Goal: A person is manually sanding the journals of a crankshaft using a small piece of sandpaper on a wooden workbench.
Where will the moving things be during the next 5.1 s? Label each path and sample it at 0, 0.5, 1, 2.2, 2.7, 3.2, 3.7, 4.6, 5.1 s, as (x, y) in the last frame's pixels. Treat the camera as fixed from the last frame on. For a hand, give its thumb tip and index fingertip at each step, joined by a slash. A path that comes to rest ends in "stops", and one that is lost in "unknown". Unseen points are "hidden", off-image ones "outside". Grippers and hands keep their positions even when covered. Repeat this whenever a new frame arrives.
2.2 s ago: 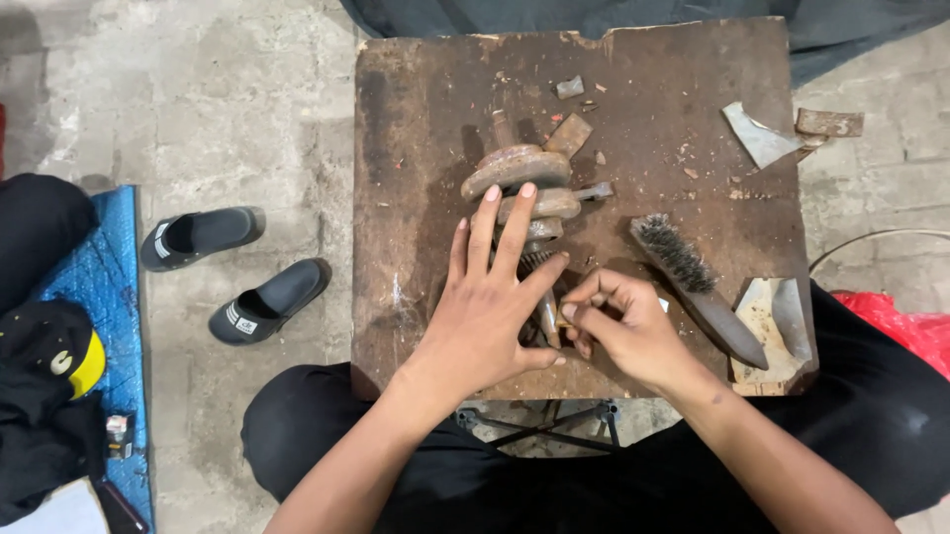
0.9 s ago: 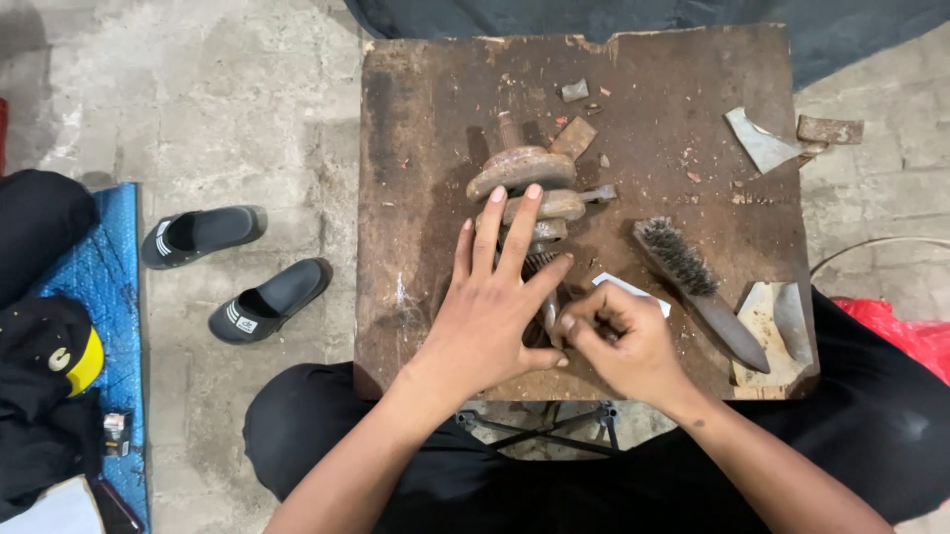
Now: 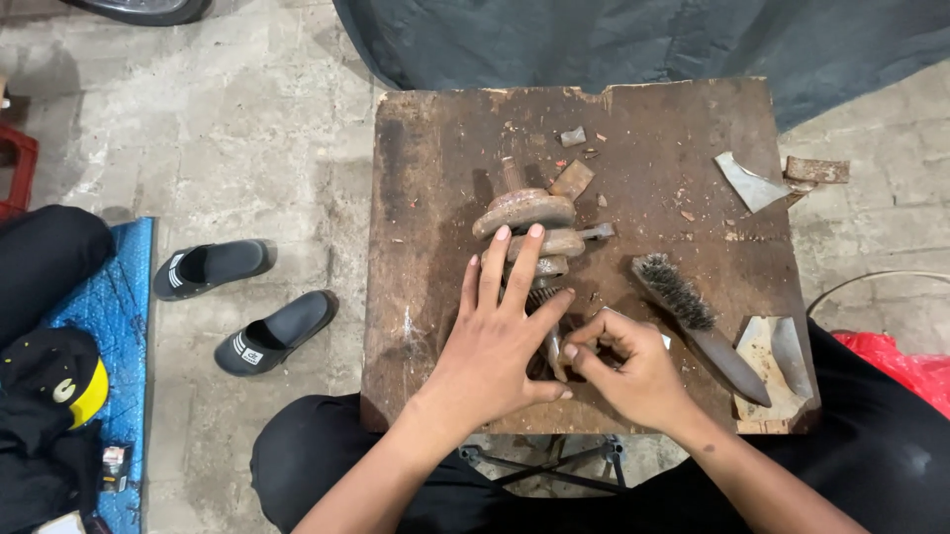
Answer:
right hand: (570, 351)/(570, 351) (564, 359)/(569, 363) (562, 364)/(567, 366) (561, 362)/(563, 364) (560, 365)/(566, 367) stops

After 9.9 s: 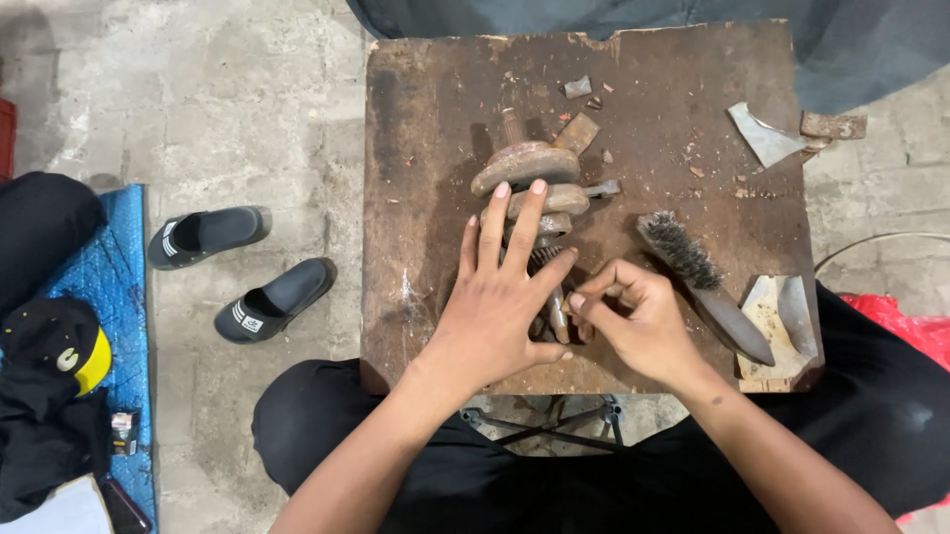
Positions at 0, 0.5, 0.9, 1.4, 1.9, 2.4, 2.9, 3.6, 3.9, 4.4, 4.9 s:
small folded piece of brown sandpaper: (568, 307) (564, 307) (560, 318) (563, 321) (567, 329) (568, 326) (572, 322) (570, 315) (567, 319) (569, 310) (569, 306)
right hand: (575, 302)/(580, 302) (570, 302)/(577, 304) (564, 315)/(570, 315) (568, 320)/(577, 322) (570, 325)/(577, 329) (572, 320)/(577, 324) (574, 316)/(584, 319) (574, 310)/(581, 311) (571, 312)/(578, 316) (573, 304)/(578, 306) (575, 302)/(581, 302)

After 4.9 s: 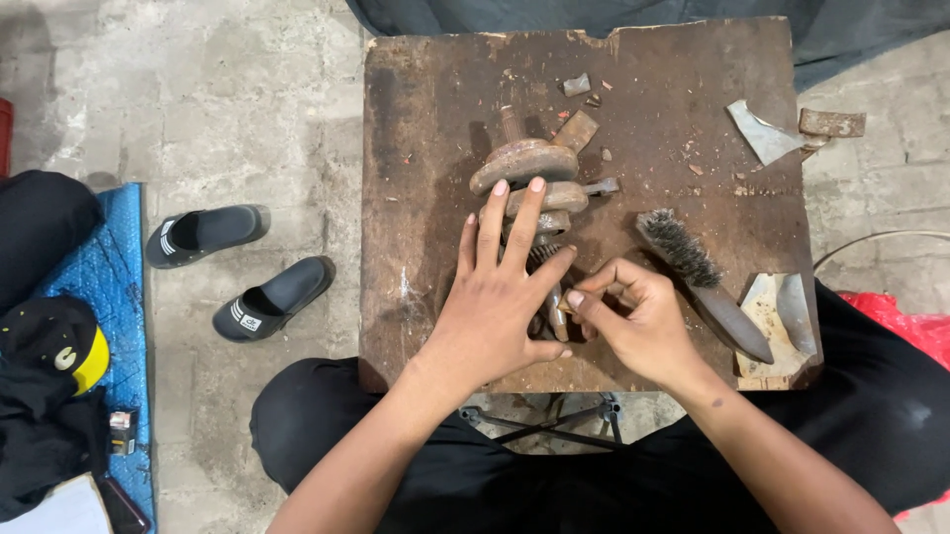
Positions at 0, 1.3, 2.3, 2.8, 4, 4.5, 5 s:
right hand: (573, 300)/(579, 300) (571, 314)/(576, 316) (571, 297)/(576, 301) (568, 299)/(578, 307) (570, 318)/(574, 314) (573, 322)/(572, 313) (586, 321)/(585, 311)

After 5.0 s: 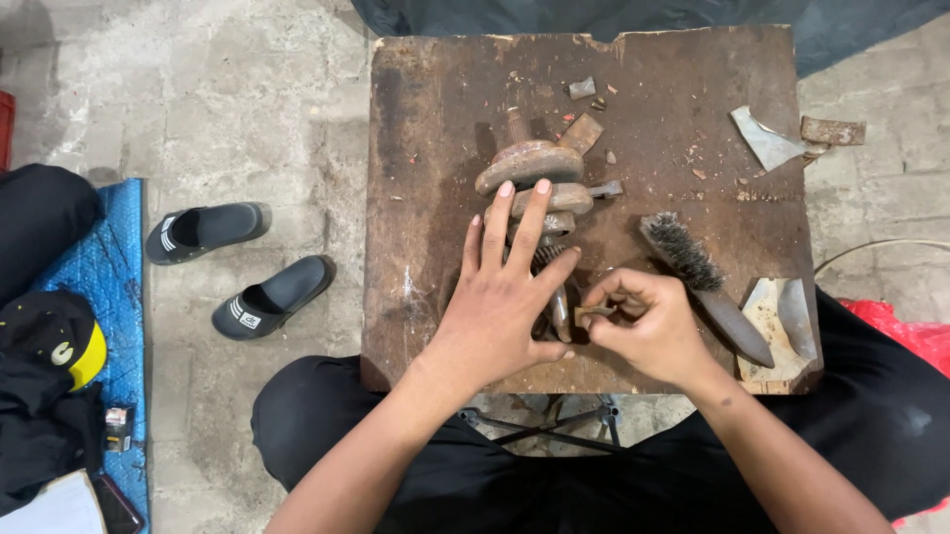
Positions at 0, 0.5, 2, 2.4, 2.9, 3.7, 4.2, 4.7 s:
small folded piece of brown sandpaper: (586, 314) (578, 315) (572, 315) (571, 316) (569, 314) (575, 312) (574, 308) (566, 318)
right hand: (590, 323)/(588, 313) (584, 328)/(576, 307) (578, 314)/(578, 316) (578, 313)/(578, 317) (575, 314)/(575, 317) (577, 313)/(576, 315) (580, 309)/(577, 309) (566, 320)/(566, 315)

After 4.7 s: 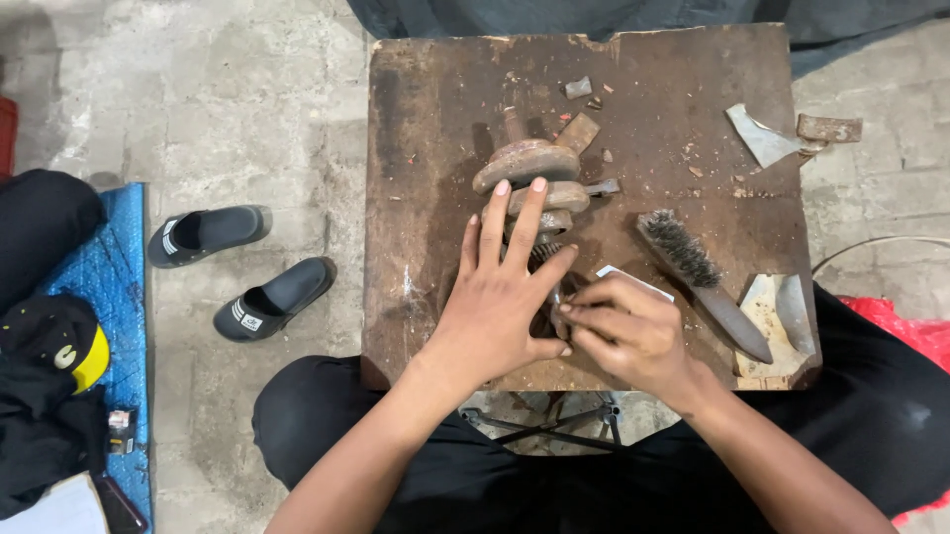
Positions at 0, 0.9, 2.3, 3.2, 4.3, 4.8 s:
right hand: (565, 317)/(565, 313) (555, 336)/(556, 329) (553, 342)/(560, 331) (570, 322)/(571, 324) (576, 310)/(577, 304) (577, 310)/(578, 304)

